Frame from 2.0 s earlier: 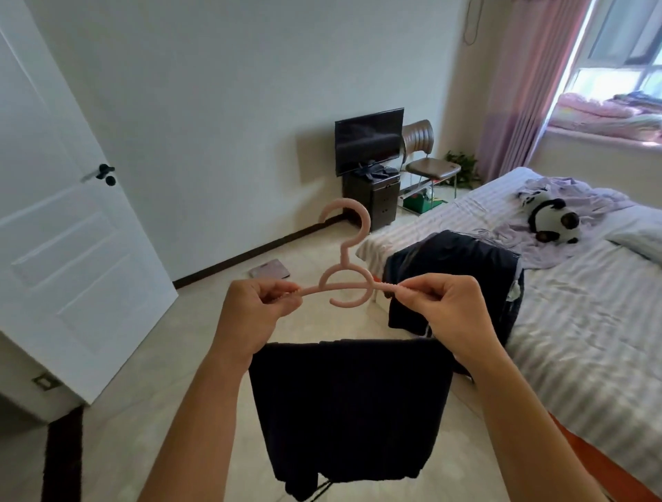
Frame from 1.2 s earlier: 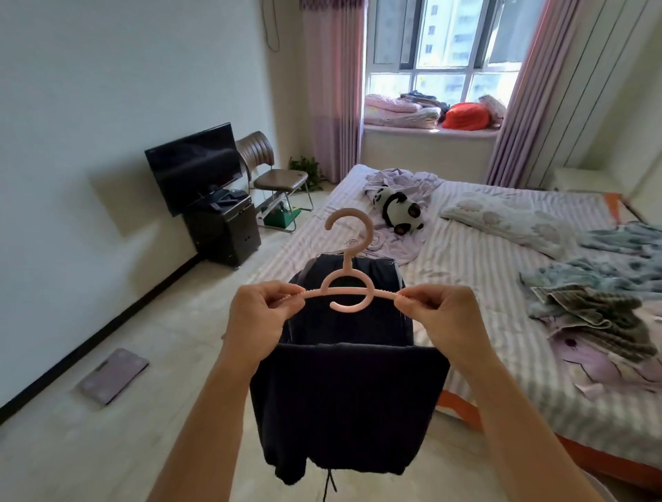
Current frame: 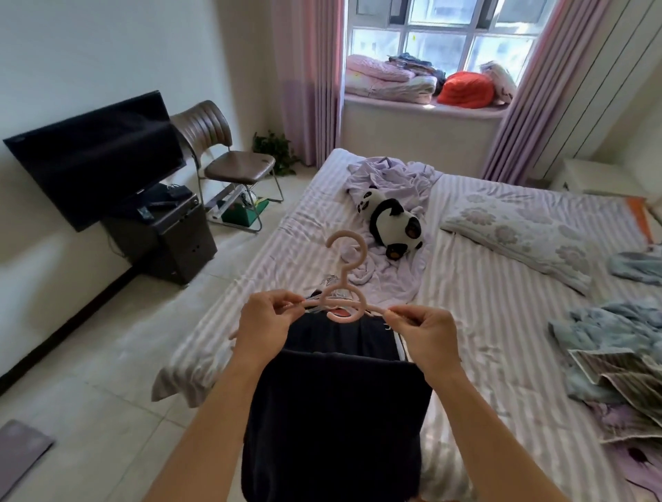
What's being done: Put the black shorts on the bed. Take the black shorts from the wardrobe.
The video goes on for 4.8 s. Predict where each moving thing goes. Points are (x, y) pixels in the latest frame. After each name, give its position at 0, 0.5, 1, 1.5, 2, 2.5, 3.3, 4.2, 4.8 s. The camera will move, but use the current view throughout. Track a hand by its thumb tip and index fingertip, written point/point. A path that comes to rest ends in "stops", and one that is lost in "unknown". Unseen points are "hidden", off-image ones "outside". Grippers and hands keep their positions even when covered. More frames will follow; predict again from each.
black shorts on pink plastic hanger: (336, 419) (329, 362) (335, 361) (338, 377) (334, 366) (320, 366) (320, 366) hidden hidden
left hand: (305, 307)/(308, 303) (322, 296)/(310, 259) (322, 312)/(314, 278) (320, 322)/(313, 297) (324, 309)/(318, 285) (294, 275)/(288, 251) (189, 385)/(134, 334) unknown
right hand: (382, 314)/(383, 309) (360, 267)/(358, 264) (354, 281)/(352, 282) (345, 317)/(358, 298) (342, 310)/(348, 294) (313, 275)/(321, 261) (233, 341)/(216, 279) unknown

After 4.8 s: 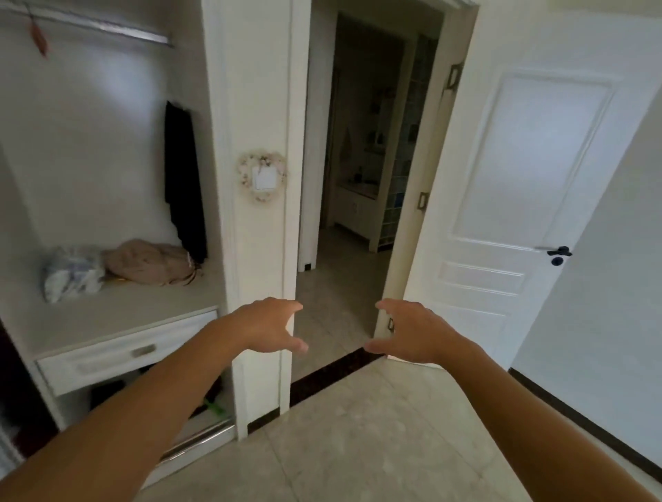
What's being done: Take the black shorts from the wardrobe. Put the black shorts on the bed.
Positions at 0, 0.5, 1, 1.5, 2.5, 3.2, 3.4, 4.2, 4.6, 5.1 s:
black shorts on wire hanger: (185, 181) (185, 181) (185, 181) (185, 181) (185, 181) (194, 163) (194, 157) (217, 205) (231, 230) (272, 284)
left hand: (310, 345)/(302, 298) (214, 279)/(199, 251) (150, 230)/(142, 208) (115, 174)/(111, 151) (146, 102)/(146, 83) (153, 91)/(151, 75) (150, 89)/(148, 73) (168, 112)/(171, 106) (180, 122)/(174, 123) (232, 158)/(228, 155)
right hand: (358, 342)/(372, 301) (250, 264)/(257, 236) (174, 222)/(182, 201) (132, 168)/(145, 146) (157, 87)/(167, 75) (175, 74)/(177, 75) (174, 65)/(177, 65) (182, 102)/(187, 108) (207, 124)/(209, 129) (268, 171)/(259, 173)

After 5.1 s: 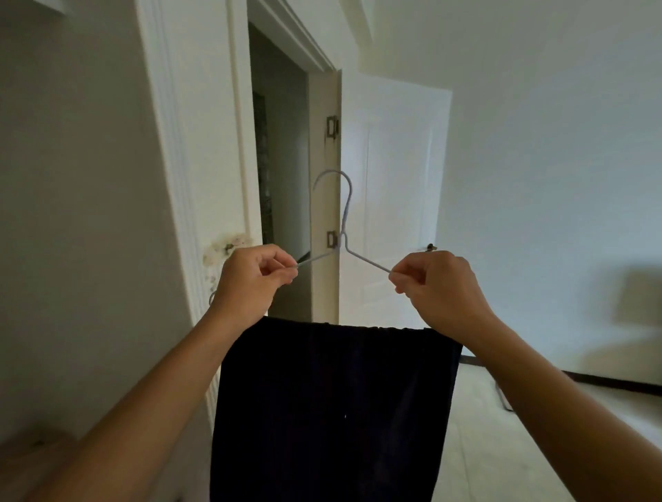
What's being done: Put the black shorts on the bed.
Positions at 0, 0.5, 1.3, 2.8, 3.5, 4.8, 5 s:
black shorts on wire hanger: (333, 409) (479, 417) outside outside outside outside outside
left hand: (296, 268)/(298, 267) (462, 281)/(465, 280) outside outside outside outside outside
right hand: (395, 272)/(390, 280) (571, 303)/(562, 307) outside outside outside outside outside

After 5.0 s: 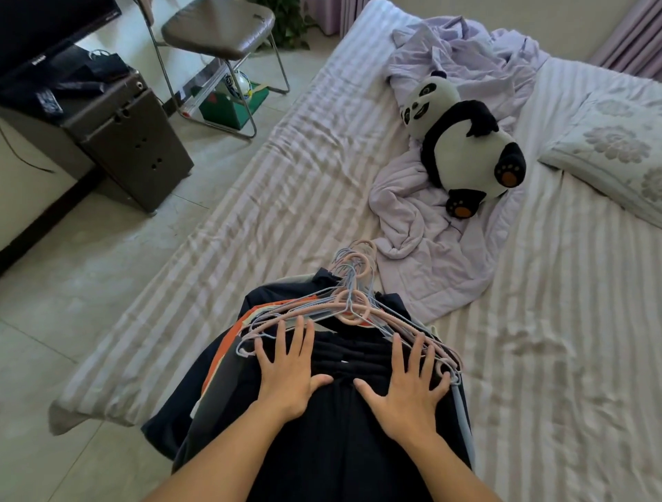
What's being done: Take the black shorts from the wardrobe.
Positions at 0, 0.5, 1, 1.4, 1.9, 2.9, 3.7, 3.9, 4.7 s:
black shorts on wire hanger: (339, 435) (343, 442) outside stops
left hand: (331, 369)/(305, 317) (320, 383)/(299, 321) (241, 408)/(210, 291) unknown
right hand: (358, 375)/(402, 332) (358, 383)/(399, 331) (284, 453)/(323, 319) unknown

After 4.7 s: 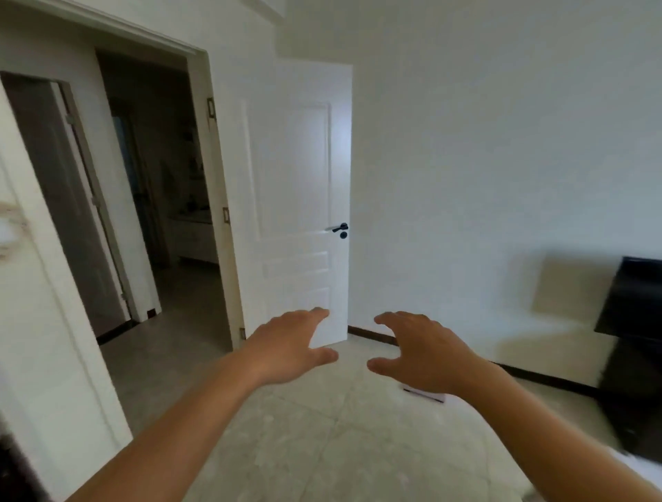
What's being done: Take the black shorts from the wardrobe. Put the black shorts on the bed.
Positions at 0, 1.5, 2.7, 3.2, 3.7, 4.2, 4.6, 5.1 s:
black shorts on wire hanger: outside outside outside outside outside outside outside (435, 397)
left hand: (341, 351)/(331, 305) outside outside outside outside outside (581, 320)/(587, 319) (366, 289)/(369, 293)
right hand: (363, 358)/(370, 311) outside outside outside outside outside outside (500, 299)/(492, 303)

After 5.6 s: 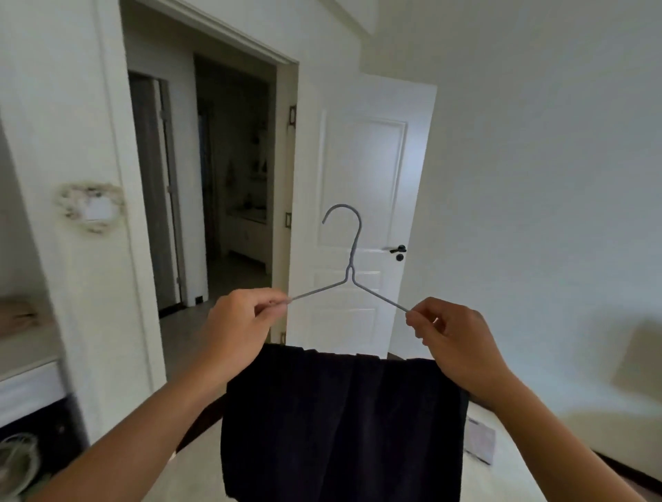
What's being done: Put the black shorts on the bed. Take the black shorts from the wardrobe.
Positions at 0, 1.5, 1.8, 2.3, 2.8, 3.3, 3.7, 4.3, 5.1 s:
black shorts on wire hanger: (343, 426) outside outside outside outside outside outside outside outside
left hand: (285, 303)/(294, 297) outside outside outside outside outside outside outside outside
right hand: (409, 313)/(406, 324) outside outside outside outside outside outside outside outside

